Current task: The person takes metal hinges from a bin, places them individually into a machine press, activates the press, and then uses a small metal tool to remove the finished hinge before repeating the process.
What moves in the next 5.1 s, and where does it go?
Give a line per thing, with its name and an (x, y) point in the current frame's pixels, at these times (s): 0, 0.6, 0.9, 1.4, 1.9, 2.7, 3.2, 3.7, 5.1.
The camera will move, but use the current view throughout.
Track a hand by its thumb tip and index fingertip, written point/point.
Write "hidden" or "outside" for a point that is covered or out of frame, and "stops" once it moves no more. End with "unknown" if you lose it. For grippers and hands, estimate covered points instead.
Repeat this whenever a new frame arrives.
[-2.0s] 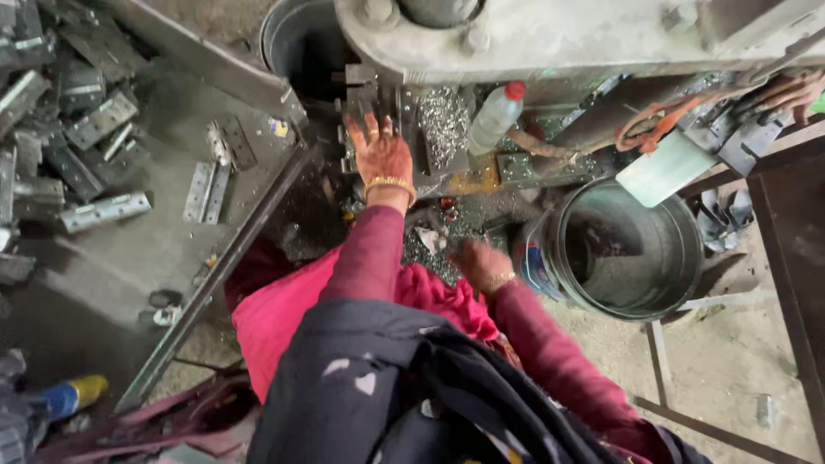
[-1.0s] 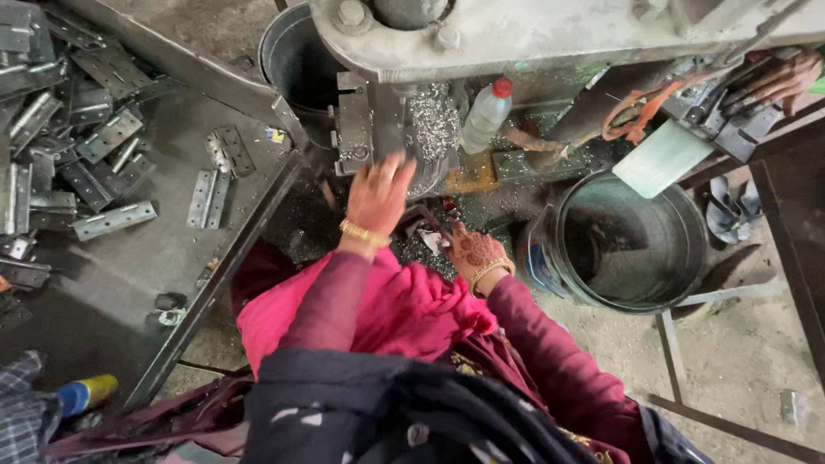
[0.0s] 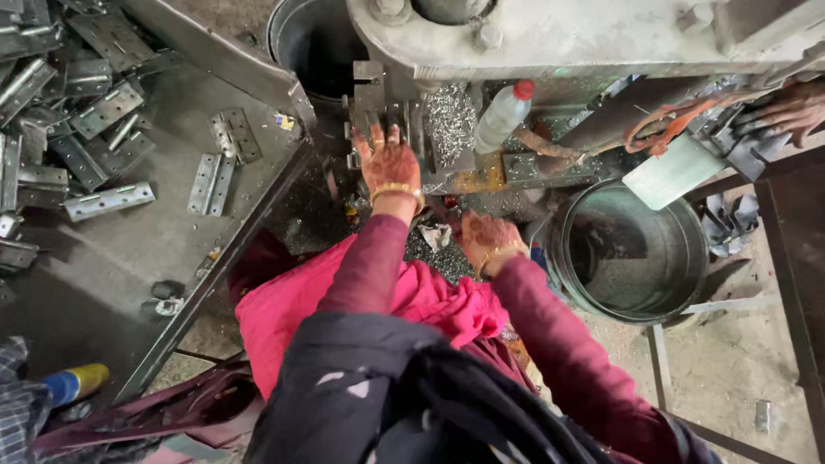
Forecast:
bent metal press lever: (442, 213) (439, 229) (438, 226) (436, 231) (439, 219) (462, 235) (456, 232) (451, 230) (435, 224)
steel hinge: (397, 126) (376, 119) (377, 119) (372, 118) (370, 88) hidden hidden hidden hidden
steel hinge: (211, 184) (211, 184) (211, 184) (211, 184) (211, 184) (249, 184) (382, 189) (377, 140) (359, 98)
left hand: (400, 160)/(400, 155) (397, 146)/(395, 127) (396, 158)/(392, 146) (397, 151)/(394, 136) (398, 133)/(397, 113) (237, 179)/(236, 165) (364, 184)/(369, 166) (407, 166)/(398, 152) (410, 146)/(393, 132)
right hand: (457, 248)/(470, 244) (454, 253)/(469, 246) (453, 246)/(470, 236) (452, 259)/(463, 246) (455, 249)/(468, 239) (398, 233)/(415, 201) (420, 208)/(430, 186) (462, 257)/(476, 252) (454, 260)/(469, 247)

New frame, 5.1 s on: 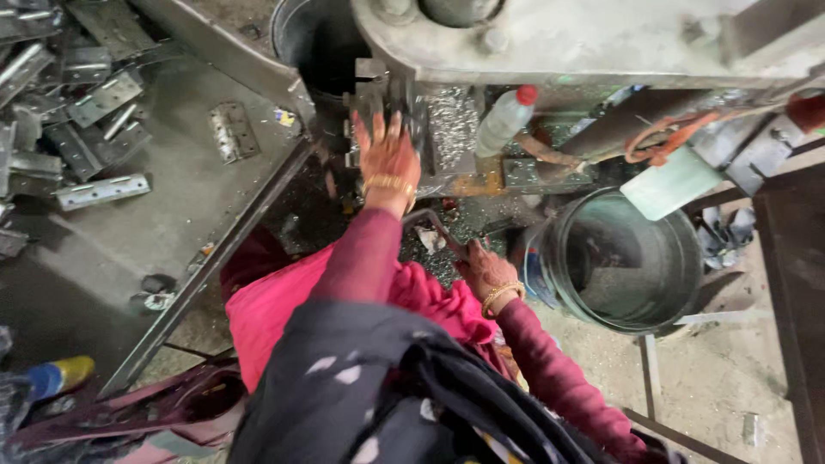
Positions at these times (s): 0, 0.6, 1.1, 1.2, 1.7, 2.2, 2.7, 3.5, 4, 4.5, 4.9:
steel hinge: (374, 103) (410, 142) (409, 148) (407, 138) (394, 134) (389, 124) (372, 104) hidden hidden hidden hidden
steel hinge: (233, 131) (233, 131) (233, 131) (233, 131) (233, 131) (233, 131) (233, 131) (233, 131) (233, 150) (380, 170) (392, 145)
left hand: (420, 152)/(404, 138) (422, 177)/(416, 173) (423, 178)/(414, 170) (419, 176)/(411, 167) (406, 170)/(402, 155) (410, 152)/(404, 144) (404, 149)/(398, 144) (303, 161)/(289, 127) (234, 153)/(214, 140) (390, 199)/(394, 186) (419, 175)/(412, 165)
right hand: (458, 267)/(473, 254) (456, 265)/(469, 250) (463, 256)/(478, 242) (460, 264)/(475, 252) (453, 265)/(466, 265) (452, 272)/(467, 269) (454, 277)/(464, 271) (460, 280)/(468, 270) (466, 269)/(475, 262) (452, 271)/(465, 258) (465, 261)/(480, 254)

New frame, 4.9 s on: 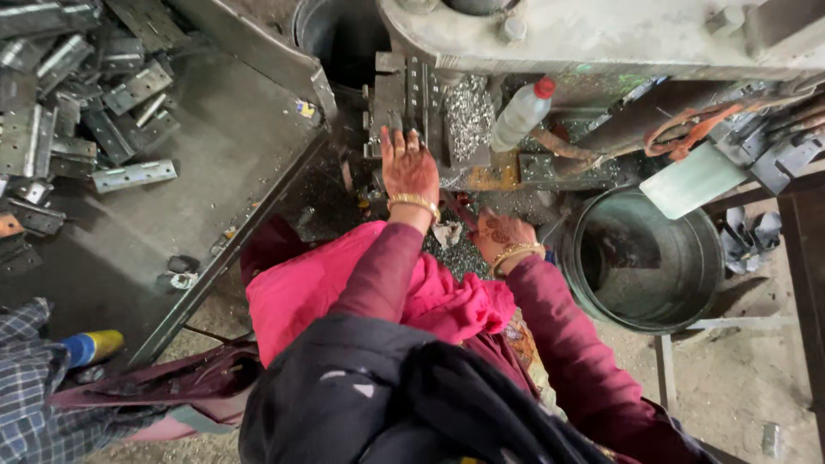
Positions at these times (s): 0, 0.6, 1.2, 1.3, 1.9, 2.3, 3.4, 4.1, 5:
bent metal press lever: (462, 213) (453, 236) (451, 241) (454, 240) (451, 217) (460, 218) (461, 220) (458, 225) (496, 218)
steel hinge: (398, 126) (389, 105) (387, 90) (392, 89) (417, 120) (404, 123) (387, 84) hidden hidden
steel hinge: (134, 175) (134, 175) (134, 175) (134, 175) (134, 175) (134, 175) (134, 175) (99, 177) (399, 171)
left hand: (424, 158)/(417, 149) (418, 139)/(416, 130) (418, 124)/(413, 112) (421, 120)/(416, 108) (434, 139)/(431, 122) (425, 156)/(419, 148) (413, 132)/(408, 127) (151, 182)/(145, 162) (396, 171)/(394, 161)
right hand: (469, 245)/(484, 239) (460, 262)/(471, 259) (464, 261)/(472, 258) (463, 257)/(470, 254) (458, 233)/(476, 219) (475, 238)/(485, 241) (462, 256)/(472, 257) (466, 265)/(478, 258) (426, 185)/(417, 181)

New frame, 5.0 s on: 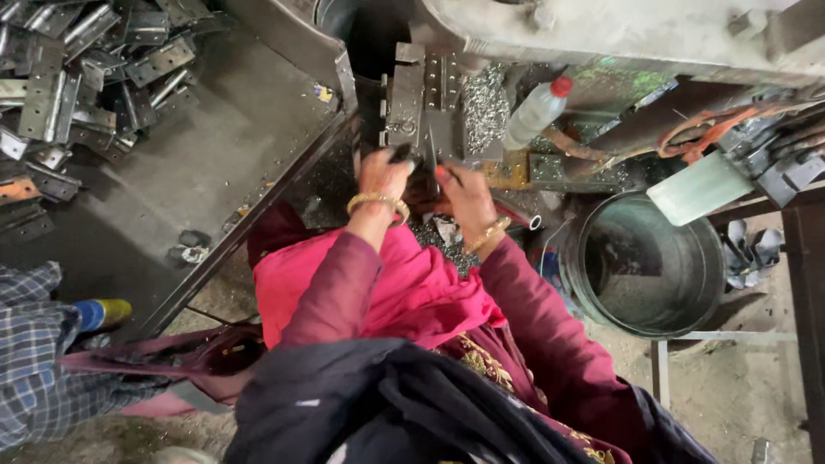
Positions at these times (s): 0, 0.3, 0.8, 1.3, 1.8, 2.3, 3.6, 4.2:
bent metal press lever: (508, 211) (508, 211) (474, 210) (463, 229) (467, 224) (465, 211) (469, 207) (470, 226)
steel hinge: (420, 155) (440, 131) (424, 109) (414, 88) (418, 76) (426, 64) (441, 117) (430, 101)
left hand: (411, 159)/(408, 150) (425, 144)/(417, 127) (438, 151)/(434, 144) (434, 131)/(431, 112) (438, 124)/(435, 112) (439, 113)/(437, 97) (438, 158)/(433, 149) (438, 141)/(439, 130)
right hand: (440, 175)/(431, 171) (464, 163)/(465, 149) (482, 241)/(494, 234) (471, 257)/(485, 254) (470, 253)/(485, 253) (469, 245)/(486, 243) (478, 238)/(493, 224) (474, 259)/(489, 257)

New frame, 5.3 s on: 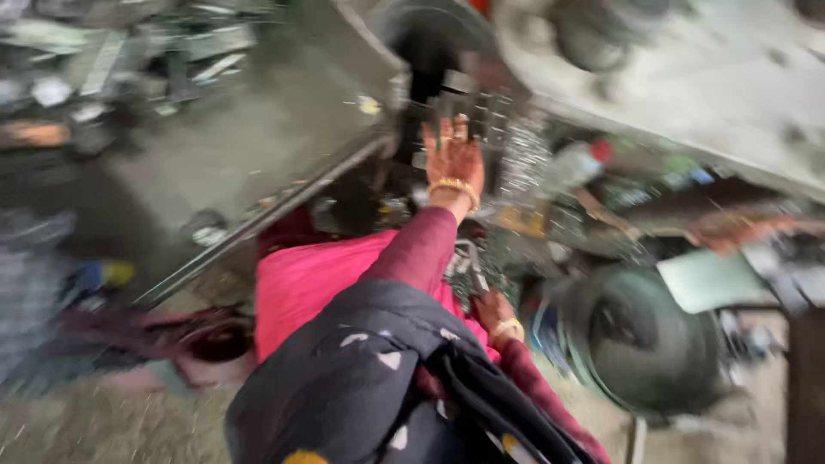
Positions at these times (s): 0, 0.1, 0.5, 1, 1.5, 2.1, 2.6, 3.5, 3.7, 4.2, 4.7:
bent metal press lever: (476, 269) (485, 267) (493, 260) (499, 287) (499, 272) (488, 260) (491, 263) (485, 268) (482, 263) (481, 268) (507, 265)
steel hinge: hidden hidden (165, 85) (407, 195) (511, 198) (486, 145) (489, 148) (499, 132) (494, 135) (493, 141) (521, 176)
left hand: (467, 156)/(464, 144) (420, 142)/(416, 132) (222, 97)/(214, 94) (379, 209)/(379, 183) (485, 207)/(499, 190) (481, 187)/(476, 175) (482, 183)/(480, 168) (484, 156)/(484, 140) (478, 161)/(480, 148) (477, 179)/(475, 157) (497, 198)/(492, 192)
right hand: (476, 304)/(475, 299) (485, 301)/(488, 298) (501, 294)/(519, 286) (440, 247)/(442, 228) (500, 271)/(529, 251) (484, 284)/(500, 287) (483, 303)/(493, 296) (483, 293)/(495, 297) (477, 302)/(489, 302) (482, 302)/(497, 300) (499, 288)/(520, 273)

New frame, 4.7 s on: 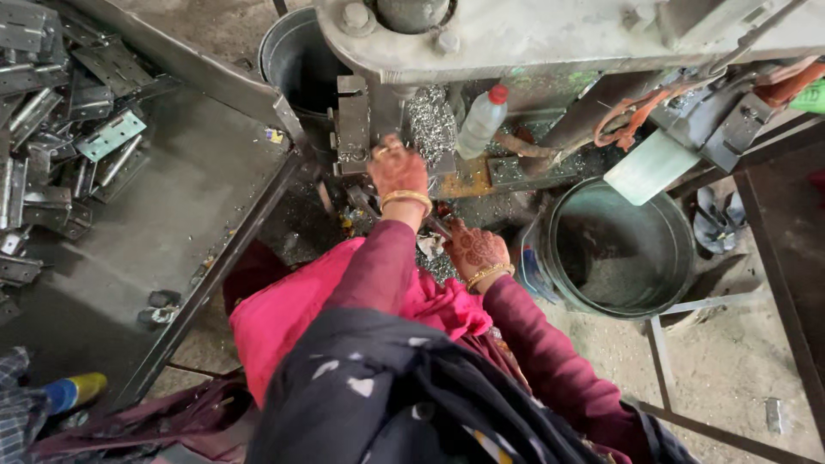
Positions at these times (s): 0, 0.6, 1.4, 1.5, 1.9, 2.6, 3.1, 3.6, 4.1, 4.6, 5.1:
bent metal press lever: (437, 226) (434, 247) (434, 245) (438, 240) (431, 240) (382, 209) (382, 209) (382, 209) (429, 230) (434, 232) (433, 243)
steel hinge: (389, 139) (373, 140) (358, 122) (359, 117) (348, 106) hidden hidden hidden hidden hidden hidden
shiny steel hinge: (110, 135) (110, 135) (110, 135) (110, 135) (110, 135) (109, 126) (206, 195) stops
steel hinge: hidden hidden hidden hidden hidden hidden hidden hidden (226, 175) (224, 177) (387, 178)
left hand: (408, 169)/(404, 165) (389, 166)/(386, 148) (387, 153)/(384, 144) (386, 156)/(384, 150) (387, 138)/(378, 122) (139, 144)/(129, 133) (87, 76)/(66, 69) (123, 85)/(78, 57) (229, 195)/(208, 168) (235, 189)/(227, 179) (369, 181)/(366, 157)
right hand: (443, 249)/(458, 228) (448, 271)/(457, 259) (445, 270)/(456, 266) (447, 267)/(460, 263) (447, 276)/(460, 268) (438, 212)/(461, 191) (343, 318)/(334, 303) (388, 225)/(382, 219) (462, 253)/(459, 234) (460, 258)/(465, 240) (451, 271)/(462, 258)

